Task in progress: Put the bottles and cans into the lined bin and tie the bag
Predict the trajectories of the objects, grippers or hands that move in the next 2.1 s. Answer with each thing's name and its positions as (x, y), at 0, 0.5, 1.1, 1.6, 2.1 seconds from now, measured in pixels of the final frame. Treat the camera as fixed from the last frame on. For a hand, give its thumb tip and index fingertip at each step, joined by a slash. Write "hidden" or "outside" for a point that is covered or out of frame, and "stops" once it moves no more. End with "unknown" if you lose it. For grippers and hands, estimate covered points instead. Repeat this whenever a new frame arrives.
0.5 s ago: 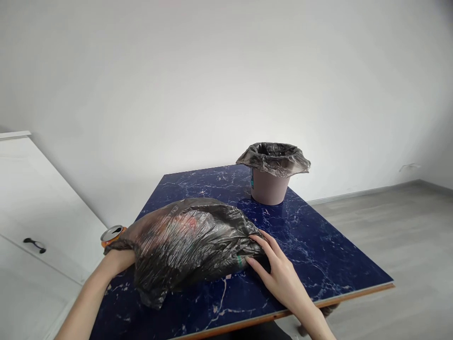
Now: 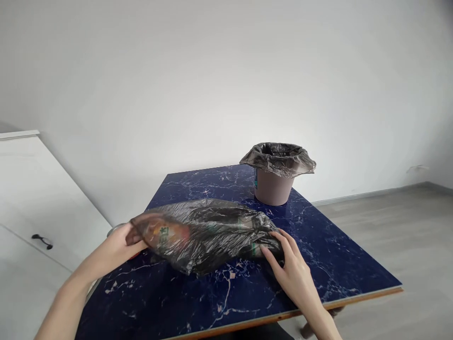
black plastic bag: (209, 236) (234, 229) stops
orange soda can: (163, 234) (158, 235) (153, 236) (154, 236) (153, 232)
right hand: (265, 248)/(269, 233) (285, 243)/(289, 233) (286, 243)/(289, 233) (284, 246)/(286, 234) (284, 247)/(286, 235)

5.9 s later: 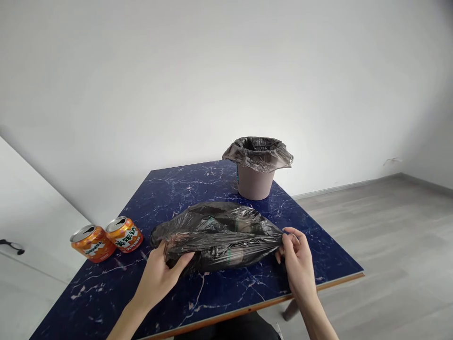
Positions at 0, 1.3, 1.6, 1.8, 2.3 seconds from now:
black plastic bag: (216, 238) (212, 242) (214, 242) (215, 246) (218, 250)
clear bottle with teal cap: (209, 251) hidden (98, 185) (115, 193) (117, 211)
right hand: (284, 231)/(285, 230) (298, 232)/(299, 233) (299, 233)/(300, 235) (297, 232)/(299, 234) (294, 233)/(295, 234)

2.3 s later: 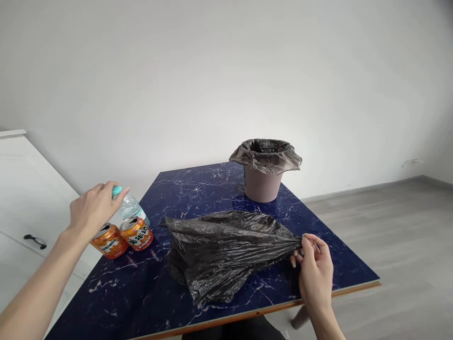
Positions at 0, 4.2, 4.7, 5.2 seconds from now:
black plastic bag: (226, 250) (230, 261) (224, 267) (227, 276)
clear bottle with teal cap: hidden hidden (249, 254) (241, 262)
left hand: (131, 188)/(119, 190) (242, 239)/(243, 230) (216, 239)/(226, 229) (225, 260)/(232, 238)
right hand: (304, 236)/(305, 237) (296, 233)/(297, 230) (280, 236)/(272, 232) (281, 248)/(280, 229)

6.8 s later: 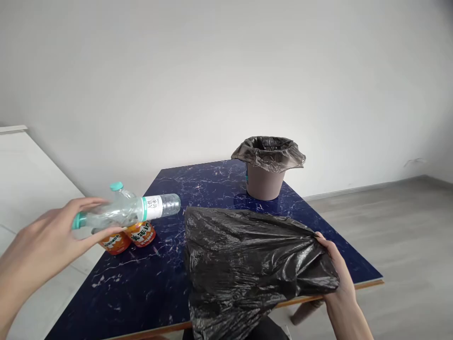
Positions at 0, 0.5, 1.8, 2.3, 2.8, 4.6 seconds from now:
black plastic bag: (251, 264) (253, 267) (257, 266) (248, 266) (237, 274) (224, 280)
clear bottle with teal cap: (127, 212) (155, 202) (151, 206) (143, 203) stops
left hand: (114, 218)/(105, 201) (146, 199)/(149, 186) (159, 189)/(154, 176) (194, 207)/(198, 202) (219, 276)/(221, 237) (169, 315)/(171, 329)
right hand: (315, 236)/(315, 231) (314, 237)/(314, 232) (312, 238)/(313, 234) (306, 237)/(308, 232) (292, 239)/(296, 233) (291, 283)/(281, 286)

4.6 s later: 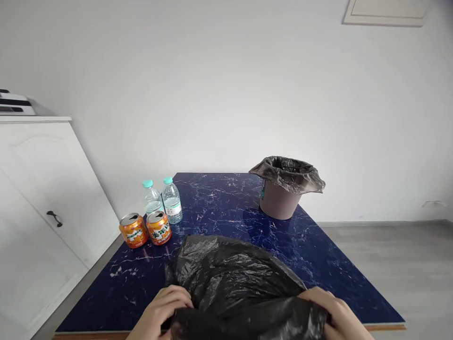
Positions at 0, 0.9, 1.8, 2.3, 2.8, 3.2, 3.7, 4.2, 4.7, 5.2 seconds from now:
black plastic bag: (241, 288) (233, 271) (234, 254) (231, 254) (234, 261) (250, 281) (259, 274) (269, 262) (278, 256) (272, 260)
left hand: (189, 311)/(189, 327) (229, 287)/(239, 263) (223, 264)/(226, 236) (210, 254)/(215, 234) (203, 273)/(210, 249) (205, 301)/(219, 304) (199, 280)/(208, 266) (251, 287)/(262, 260) (263, 276)/(284, 255) (267, 264)/(277, 240)
right hand: (308, 305)/(297, 307) (288, 265)/(289, 277) (233, 267)/(239, 242) (246, 262)/(247, 243) (256, 268)/(254, 243) (218, 336)/(206, 314) (268, 269)/(253, 267) (309, 276)/(299, 254) (246, 258)/(254, 232) (258, 261)/(262, 242)

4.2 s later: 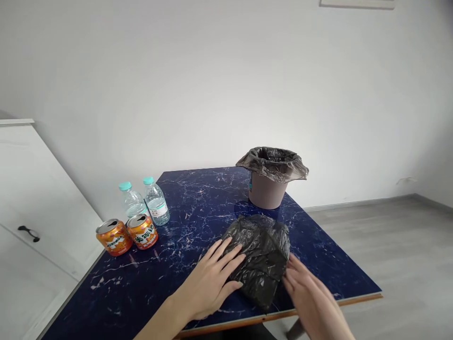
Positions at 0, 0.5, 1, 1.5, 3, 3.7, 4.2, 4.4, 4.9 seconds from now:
black plastic bag: (255, 257) (263, 250) (259, 253) (235, 234) (214, 223) (237, 199) (252, 194) stops
left hand: (239, 284)/(248, 256) (252, 270)/(270, 247) (255, 257)/(264, 232) (234, 231)/(232, 217) (192, 229)/(193, 225) (192, 235)/(194, 233) (193, 237)/(195, 237) stops
right hand: (294, 265)/(285, 244) (232, 256)/(241, 228) (246, 256)/(251, 236) (246, 215)/(242, 207) (202, 267)/(204, 242) (226, 212)/(233, 203) (235, 206)/(245, 198) (233, 205)/(243, 199) (227, 219)/(233, 208)

